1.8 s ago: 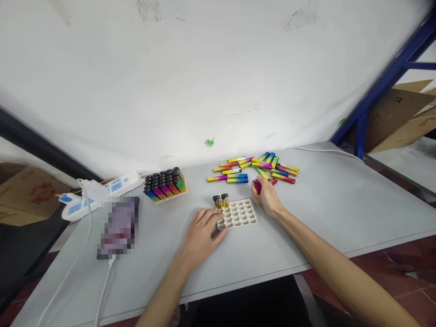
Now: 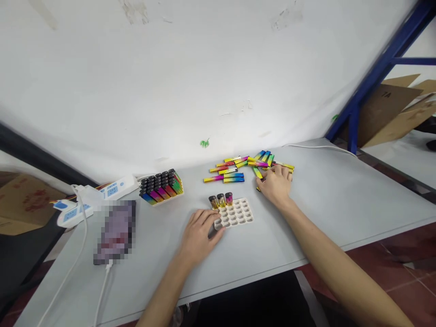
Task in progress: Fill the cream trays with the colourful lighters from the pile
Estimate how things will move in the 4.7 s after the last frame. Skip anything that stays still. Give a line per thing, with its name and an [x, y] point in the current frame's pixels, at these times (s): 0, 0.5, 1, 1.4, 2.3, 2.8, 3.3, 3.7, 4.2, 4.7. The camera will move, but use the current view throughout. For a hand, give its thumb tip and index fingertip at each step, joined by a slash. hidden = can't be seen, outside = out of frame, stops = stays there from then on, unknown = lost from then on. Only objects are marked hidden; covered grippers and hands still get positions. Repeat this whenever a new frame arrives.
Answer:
green and yellow lighter: [258, 173] [260, 177] [244, 177] [253, 186] [253, 179] [256, 182] [253, 183] [244, 182] [237, 193] [236, 196]
right hand: [259, 177]/[263, 177] [261, 166]/[256, 166] [247, 179]/[247, 177] [247, 175]/[246, 183] [248, 173]/[249, 183] [253, 172]/[258, 188] [252, 173]/[257, 189] [243, 180]/[242, 183] [234, 195]/[238, 190] [232, 200]/[235, 195]

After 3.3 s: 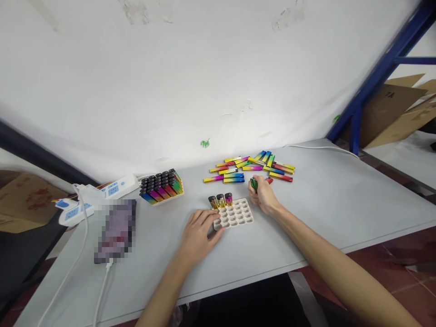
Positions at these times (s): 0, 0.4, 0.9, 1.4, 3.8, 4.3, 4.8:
green and yellow lighter: [253, 183] [244, 183] [237, 194] stops
magenta and yellow lighter: [253, 168] [253, 168] [253, 168] [253, 168] [251, 186] [250, 186] [241, 189]
right hand: [252, 174]/[257, 190] [243, 181]/[242, 184] [234, 196]/[238, 191] [232, 200]/[235, 196] [250, 174]/[254, 194] [249, 175]/[250, 194] [239, 185]/[240, 187]

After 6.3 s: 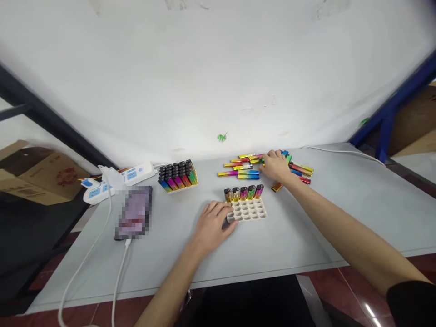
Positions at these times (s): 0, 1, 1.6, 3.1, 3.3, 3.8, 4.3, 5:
green and yellow lighter: [258, 161] [269, 166] [274, 180] [267, 181] [266, 183] [261, 184] [261, 188] [272, 183]
left hand: [235, 221]/[235, 212] [235, 223]/[236, 215] [235, 223]/[236, 214] [235, 223]/[235, 212] [216, 219]/[213, 210] [135, 243]/[119, 246] [132, 237]/[124, 243] [187, 238]/[180, 229]
right hand: [262, 164]/[262, 159] [267, 167]/[267, 170] [277, 167]/[269, 183] [269, 173]/[265, 189] [260, 179]/[260, 185] [263, 187]/[262, 184] [263, 188]/[262, 187] [267, 183]/[272, 175]

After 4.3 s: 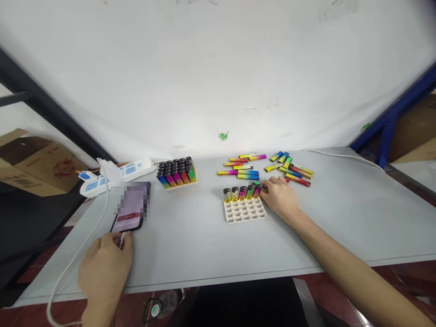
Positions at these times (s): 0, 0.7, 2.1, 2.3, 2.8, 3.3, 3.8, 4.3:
green and yellow lighter: [261, 188] [273, 182] [227, 197] stops
green and yellow lighter: [287, 163] [287, 163] [286, 165] [285, 165] [284, 169] [281, 175] stops
left hand: [128, 232]/[120, 237] [184, 235]/[177, 225] [243, 236]/[243, 218] stops
right hand: [262, 188]/[262, 187] [268, 182]/[272, 175] [287, 159]/[296, 163] [287, 159]/[294, 162] [287, 157]/[278, 164] [283, 164]/[278, 182] [280, 164]/[278, 184] [284, 164]/[282, 184]

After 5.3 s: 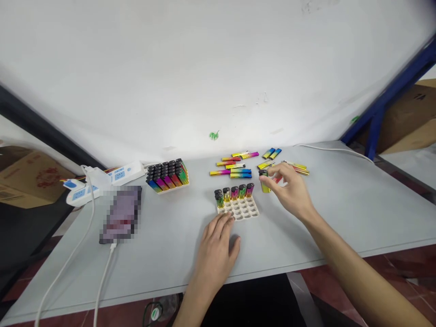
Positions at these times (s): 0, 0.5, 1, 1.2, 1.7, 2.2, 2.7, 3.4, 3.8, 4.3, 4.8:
green and yellow lighter: [264, 181] [229, 200] [227, 197] stops
blue and yellow lighter: [240, 175] [240, 175] [240, 175] [240, 175] [245, 176] [268, 174] [270, 177] [270, 176] [268, 175] [267, 174] [245, 198]
white charging cable: [113, 247] [113, 247] [113, 247] [113, 247] [113, 247] [113, 247] [113, 247] [113, 247] [114, 245] [108, 239] [113, 241]
left hand: [235, 237]/[236, 219] [236, 238]/[236, 219] [237, 239]/[237, 220] [236, 239]/[235, 220] [236, 238]/[235, 219] [235, 238]/[235, 220] [235, 237]/[235, 219] [237, 238]/[237, 220] [126, 242]/[102, 246] [117, 236]/[97, 246] [120, 234]/[104, 244]
right hand: [262, 177]/[266, 178] [234, 202]/[232, 197] [238, 188]/[238, 186] [254, 168]/[252, 170] [254, 178]/[257, 177] [271, 160]/[261, 173] [269, 165]/[270, 179] [270, 166]/[268, 181] [271, 163]/[265, 181] [274, 162]/[258, 172] [244, 200]/[245, 196]

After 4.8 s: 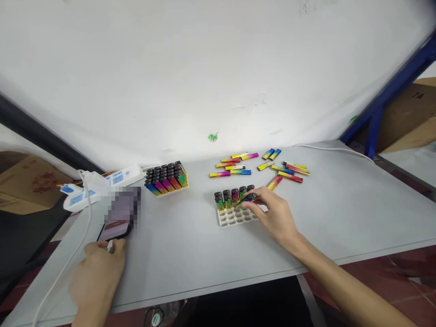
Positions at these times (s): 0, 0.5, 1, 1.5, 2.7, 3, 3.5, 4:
blue and yellow lighter: [245, 200] [238, 200] [235, 198] stops
blue and yellow lighter: [275, 154] [275, 154] [275, 154] [276, 154] [263, 178] [269, 179] [268, 179] [264, 178]
white charging cable: [110, 246] [110, 249] [115, 246] [99, 259] stops
left hand: [118, 239]/[102, 250] [119, 241]/[103, 249] [131, 238]/[112, 246] [218, 236]/[217, 225] [235, 240]/[235, 223] stops
right hand: [244, 202]/[245, 197] [240, 202]/[239, 200] [271, 162]/[275, 173] [273, 153]/[279, 156] [262, 169]/[259, 176] [267, 166]/[270, 186] [268, 166]/[269, 187] [268, 167]/[259, 182]

